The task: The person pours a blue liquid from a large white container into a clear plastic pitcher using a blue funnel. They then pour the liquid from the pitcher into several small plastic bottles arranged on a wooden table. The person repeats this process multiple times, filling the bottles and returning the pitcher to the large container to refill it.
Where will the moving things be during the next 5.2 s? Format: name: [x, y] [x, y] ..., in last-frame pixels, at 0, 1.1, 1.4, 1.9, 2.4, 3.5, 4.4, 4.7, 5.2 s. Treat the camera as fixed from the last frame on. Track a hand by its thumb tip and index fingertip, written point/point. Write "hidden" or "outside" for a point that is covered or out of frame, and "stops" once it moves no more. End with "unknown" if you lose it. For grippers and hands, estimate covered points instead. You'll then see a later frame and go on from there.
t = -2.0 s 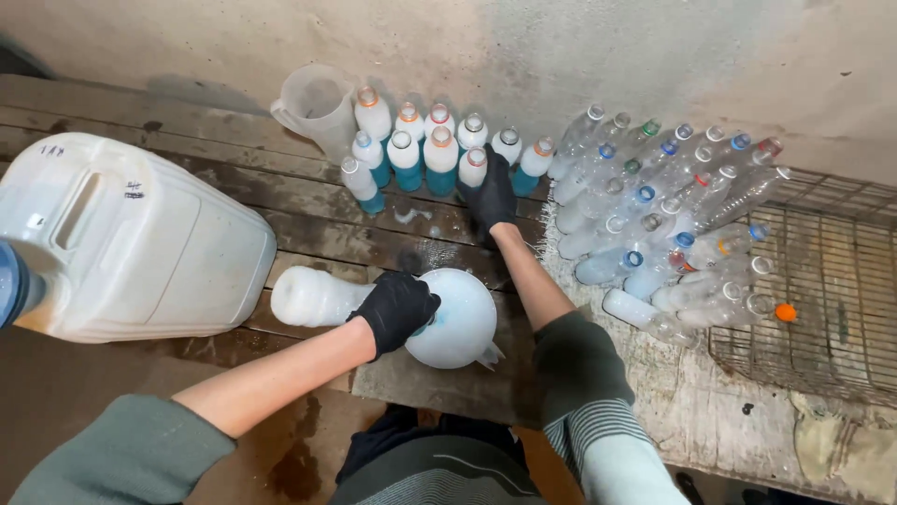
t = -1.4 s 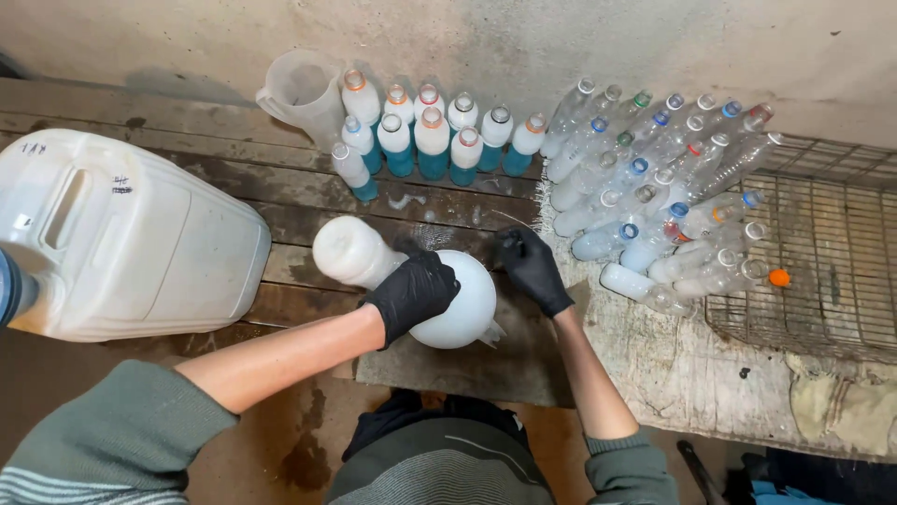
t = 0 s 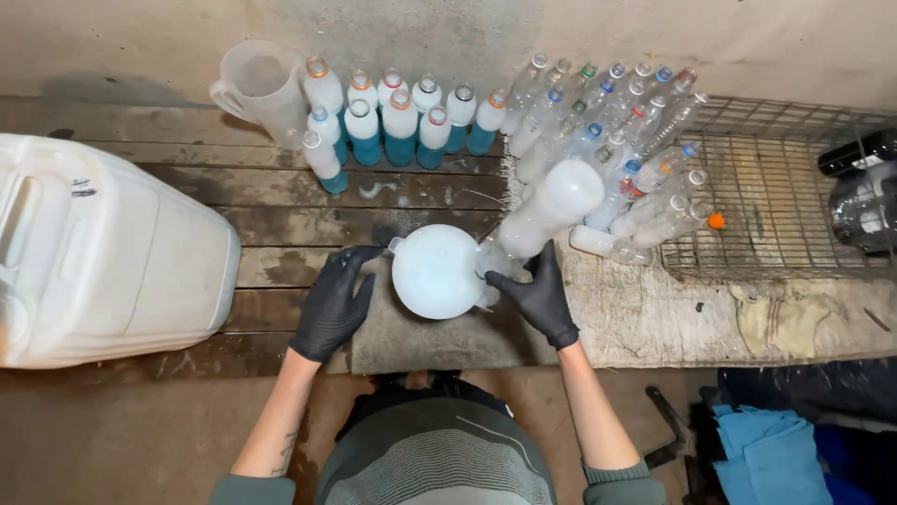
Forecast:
clear plastic pitcher with foam: [437, 272] [445, 270] [441, 271] [444, 273] [445, 272] [439, 257] [288, 252] [176, 232] [209, 175]
clear bottle with foam residue: [547, 210] [616, 214] [645, 199] [645, 199] [541, 251] [572, 267] [572, 267] hidden hidden
left hand: [372, 275]/[380, 252] [475, 292]/[437, 246] [483, 268]/[429, 244] [477, 268]/[425, 248] [486, 274]/[443, 245] [402, 330]/[347, 291] outside outside outside
right hand: [488, 272]/[523, 226] [620, 245]/[585, 263] [481, 325]/[501, 278] [467, 326]/[492, 296] [516, 278]/[503, 253] [515, 264]/[512, 253] [304, 222]/[310, 278] [77, 147]/[81, 194] [135, 64]/[159, 70]

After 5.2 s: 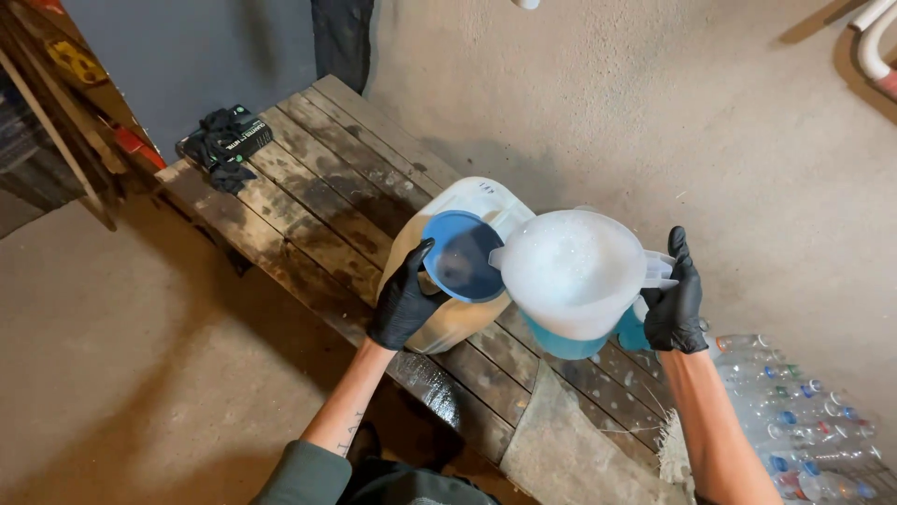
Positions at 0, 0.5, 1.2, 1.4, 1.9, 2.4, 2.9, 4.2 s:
clear plastic pitcher with foam: [573, 281] [573, 266] [583, 265] [586, 265] [591, 265] [598, 259] [594, 253] [588, 248]
right hand: [676, 242]/[664, 243] [666, 206]/[655, 221] [671, 199]/[668, 226] [676, 195]/[677, 227] [687, 188]/[692, 222] [690, 177]/[673, 212] [682, 166]/[662, 210] [662, 159]/[676, 213]

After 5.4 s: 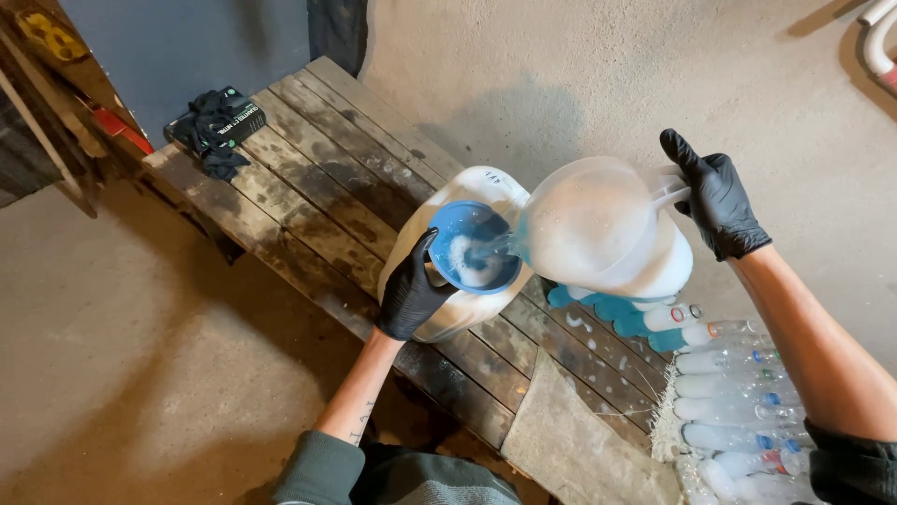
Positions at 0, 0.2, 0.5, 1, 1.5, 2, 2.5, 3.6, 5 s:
clear plastic pitcher with foam: [601, 231] [603, 229] [605, 226] [607, 223] [609, 219] [610, 215] [610, 212] [607, 210] [604, 198]
right hand: [663, 138]/[703, 188] [662, 134]/[706, 180] [659, 130]/[703, 179] [655, 125]/[703, 177] [656, 121]/[701, 176] [655, 115]/[698, 176] [646, 113]/[684, 179] [628, 108]/[674, 178] [621, 98]/[694, 152]

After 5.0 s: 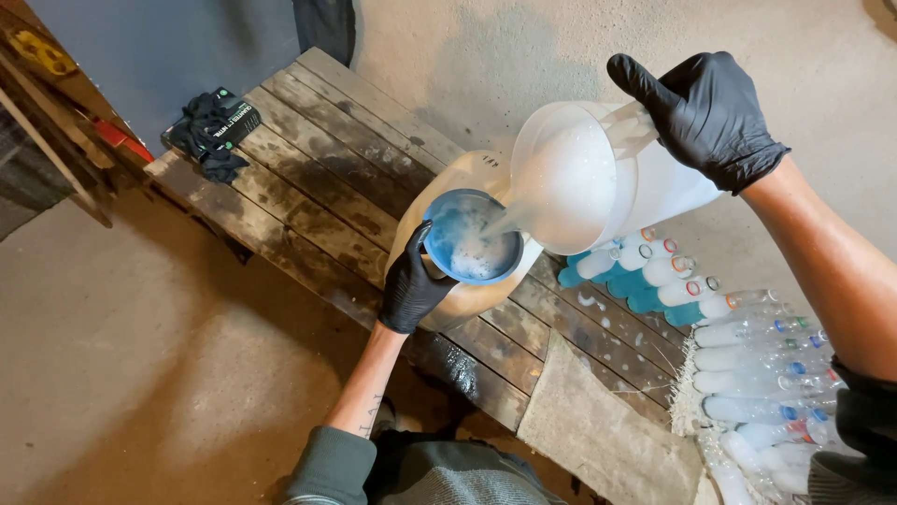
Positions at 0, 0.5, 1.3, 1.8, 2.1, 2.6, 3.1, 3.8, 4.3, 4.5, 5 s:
clear plastic pitcher with foam: [603, 174] [598, 165] [592, 162] [592, 163] [603, 190] [651, 277] [697, 402] [681, 435] stops
small bottle with white neck ring: hidden hidden hidden hidden hidden hidden [595, 273] [595, 273] [599, 278] [648, 306] [761, 415]
left hand: [462, 273]/[425, 224] [458, 273]/[425, 224] [459, 274]/[425, 225] [457, 276]/[422, 227] [453, 276]/[419, 227] [455, 271]/[411, 225] [421, 310]/[385, 299] [616, 322]/[588, 298] [625, 281]/[608, 265] [669, 317]/[658, 295] [808, 398]/[803, 374]
right hand: [615, 64]/[697, 117] [606, 59]/[700, 107] [591, 60]/[700, 92] [615, 54]/[719, 102] [672, 82]/[695, 171] [759, 272]/[733, 293] [719, 451]/[708, 451] [676, 465]/[667, 462] [695, 481]/[687, 478] [727, 442]/[725, 439] [750, 424]/[783, 416]

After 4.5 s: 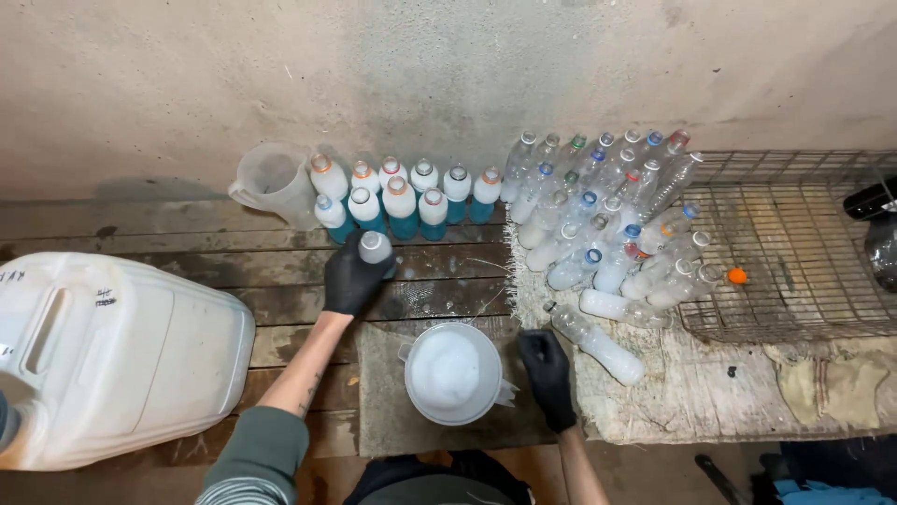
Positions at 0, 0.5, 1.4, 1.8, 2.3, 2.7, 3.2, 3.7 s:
small bottle with white neck ring: [376, 255] [524, 299] [496, 379] [538, 380] [493, 386] [520, 394] [503, 384] [535, 386]
small bottle with blue neck ring: [335, 217] [335, 217] [329, 213] [335, 219] [324, 262] [314, 296] [361, 324] [397, 371]
left hand: [392, 257]/[370, 240] [492, 287]/[489, 255] [343, 219]/[308, 197] [347, 216]/[319, 201] [335, 256]/[306, 237] [324, 296]/[288, 266] [381, 332]/[369, 287] [416, 393]/[419, 356]
right hand: [521, 341]/[520, 338] [505, 324]/[536, 289] [514, 424]/[520, 370] [558, 425]/[561, 370] [526, 420]/[509, 370] [557, 428]/[541, 370] [528, 426]/[527, 359] [518, 418]/[546, 380]

